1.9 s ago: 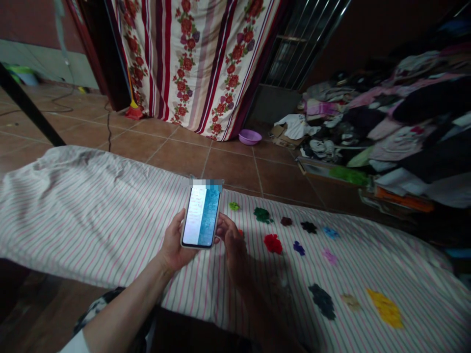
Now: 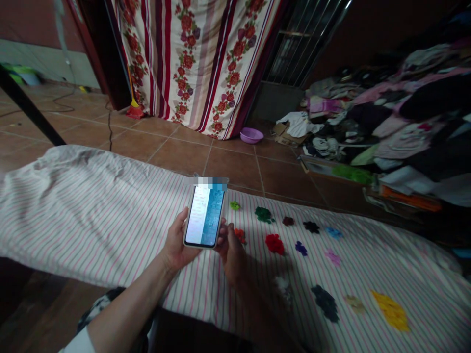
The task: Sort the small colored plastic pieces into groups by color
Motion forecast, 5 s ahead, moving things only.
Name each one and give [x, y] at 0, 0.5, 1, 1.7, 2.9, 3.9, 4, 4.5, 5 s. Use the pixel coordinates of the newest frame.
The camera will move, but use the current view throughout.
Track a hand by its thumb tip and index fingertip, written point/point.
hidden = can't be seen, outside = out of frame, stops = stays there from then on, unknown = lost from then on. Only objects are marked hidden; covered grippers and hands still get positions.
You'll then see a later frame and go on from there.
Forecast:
smartphone in a pale case: [205, 215] [201, 219] [201, 259] hidden hidden hidden hidden hidden hidden
left hand: [189, 207]/[217, 211] [185, 211]/[214, 213] [177, 255]/[218, 251] unknown
right hand: [228, 222]/[217, 225] [234, 234]/[216, 234] outside/[225, 327] unknown

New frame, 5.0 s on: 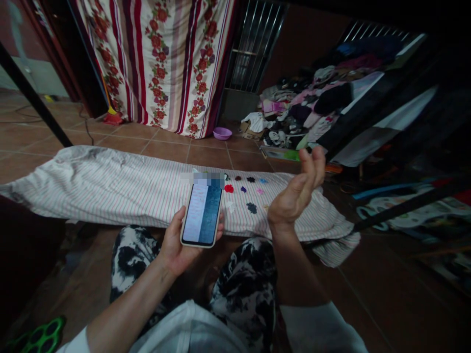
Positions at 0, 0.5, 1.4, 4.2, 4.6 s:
smartphone in a pale case: [202, 212] [200, 207] [186, 191] [171, 183] [170, 183]
left hand: [188, 206]/[213, 207] [184, 201]/[207, 199] [174, 187]/[192, 187] [161, 183]/[174, 182] [162, 182]/[175, 182]
right hand: [306, 178]/[301, 149] [294, 216]/[284, 186] [226, 256]/[217, 243] unknown

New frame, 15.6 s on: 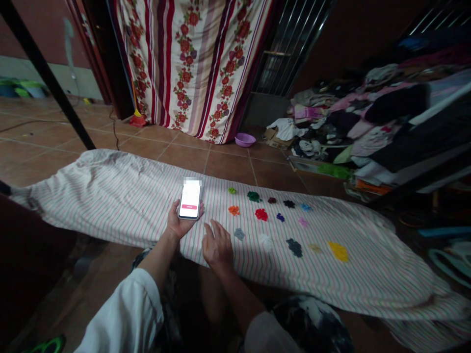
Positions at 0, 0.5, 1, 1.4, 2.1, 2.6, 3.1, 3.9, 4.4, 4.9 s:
smartphone in a pale case: [191, 199] [190, 198] [191, 199] [191, 198] [191, 197] [200, 186] [202, 186] stops
left hand: [181, 200]/[194, 197] [181, 200]/[194, 197] [182, 200]/[195, 197] [182, 200]/[195, 196] [183, 198]/[195, 194] [193, 185]/[202, 183] [197, 186]/[205, 185] [196, 186]/[208, 185] stops
right hand: [207, 235]/[205, 224] [207, 235]/[205, 224] [207, 235]/[205, 224] [207, 235]/[205, 224] [208, 236]/[206, 224] [212, 222]/[211, 211] [211, 206]/[207, 199] unknown

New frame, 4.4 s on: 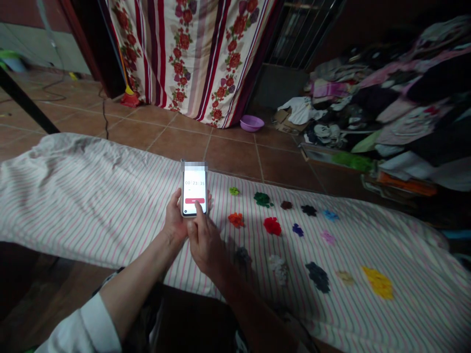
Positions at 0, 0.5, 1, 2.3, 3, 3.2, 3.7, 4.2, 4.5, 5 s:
left hand: [183, 190]/[202, 187] [185, 188]/[203, 190] [191, 185]/[199, 190] [184, 190]/[194, 193] stops

